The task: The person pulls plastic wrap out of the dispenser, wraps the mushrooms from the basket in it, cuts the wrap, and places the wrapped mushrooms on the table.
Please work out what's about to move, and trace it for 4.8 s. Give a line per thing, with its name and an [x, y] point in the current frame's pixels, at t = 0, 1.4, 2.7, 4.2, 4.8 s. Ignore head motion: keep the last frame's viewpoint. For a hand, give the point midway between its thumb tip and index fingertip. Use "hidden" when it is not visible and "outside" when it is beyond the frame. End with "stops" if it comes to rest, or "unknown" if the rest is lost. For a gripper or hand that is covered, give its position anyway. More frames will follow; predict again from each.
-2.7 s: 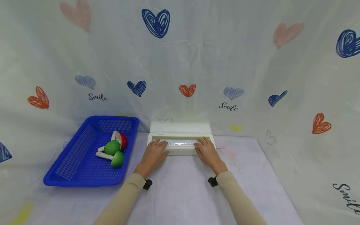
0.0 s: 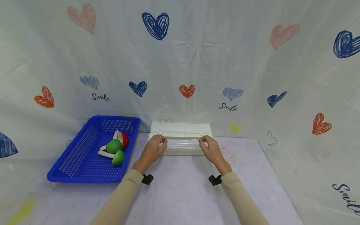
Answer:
clear plastic wrap sheet: [183, 142] [184, 142] [186, 141] [183, 171] [183, 174]
left hand: [164, 143] [164, 143] [163, 142] [157, 201] [162, 205]
right hand: [198, 142] [202, 143] [207, 141] [203, 197] [205, 194]

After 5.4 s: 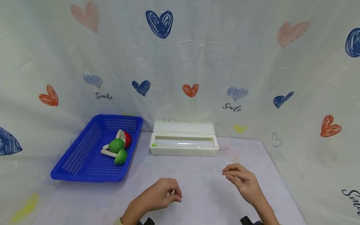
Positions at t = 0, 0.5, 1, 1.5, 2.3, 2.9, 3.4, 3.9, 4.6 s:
clear plastic wrap sheet: [190, 169] [186, 176] [186, 178] [187, 179] [183, 180] stops
left hand: [178, 202] [164, 213] [163, 211] [155, 208] [141, 186] [116, 138] [113, 136] [112, 142] [104, 143]
right hand: [223, 179] [211, 202] [209, 206] [221, 191] [213, 194] stops

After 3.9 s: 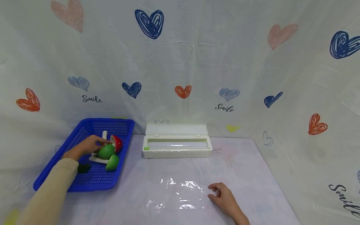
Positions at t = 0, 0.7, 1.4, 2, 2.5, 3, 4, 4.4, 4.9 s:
clear plastic wrap sheet: [177, 183] [177, 183] [177, 183] [177, 183] [177, 183] [177, 183] [177, 183] [183, 185] [183, 171]
green-capped toy mushroom: [105, 151] [101, 149] [103, 124] [139, 135] [165, 154] [182, 167] [189, 174] stops
left hand: [102, 147] [93, 148] [94, 126] [128, 138] [157, 156] [174, 169] [183, 177] stops

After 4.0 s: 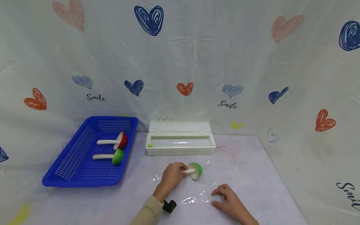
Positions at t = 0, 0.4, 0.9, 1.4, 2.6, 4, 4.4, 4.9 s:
clear plastic wrap sheet: [184, 182] [186, 181] [185, 168] [182, 166] [181, 171] [179, 165] [181, 163] [181, 162]
green-capped toy mushroom: [192, 171] [192, 169] [192, 171] [191, 171] [187, 170] [186, 169] [187, 168] [187, 164]
left hand: [186, 174] [183, 173] [185, 175] [184, 176] [174, 192] [165, 161] [174, 171] [171, 168]
right hand: [211, 202] [212, 198] [210, 177] [196, 163] [192, 165] [190, 167] [191, 166] [194, 164]

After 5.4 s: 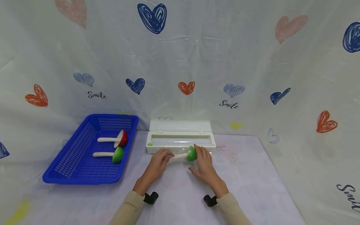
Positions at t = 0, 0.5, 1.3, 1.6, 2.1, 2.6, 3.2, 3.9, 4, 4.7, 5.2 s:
clear plastic wrap sheet: [180, 155] [178, 154] [180, 154] [182, 155] [183, 156] [184, 160] [182, 165] [179, 161] [180, 160] [176, 160] [168, 159]
green-capped toy mushroom: [187, 155] [184, 154] [186, 157] [189, 160] [192, 163] [193, 167] [193, 173] [188, 165] [188, 164] [185, 160] [176, 158]
left hand: [170, 158] [170, 158] [172, 160] [173, 160] [174, 161] [175, 163] [175, 171] [172, 170] [172, 170] [159, 155] [154, 143]
right hand: [190, 158] [188, 154] [192, 153] [193, 153] [195, 154] [196, 157] [197, 166] [193, 166] [192, 165] [190, 158] [183, 147]

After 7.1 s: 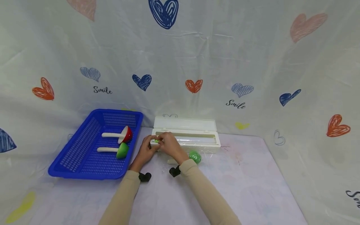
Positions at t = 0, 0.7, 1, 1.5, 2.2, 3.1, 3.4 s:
small green cutter slider: [157, 141] [166, 142] [168, 142] [172, 142] [174, 142] [186, 142] [188, 143]
right hand: [154, 142] [164, 143] [166, 143] [170, 144] [170, 144] [183, 145] [185, 145]

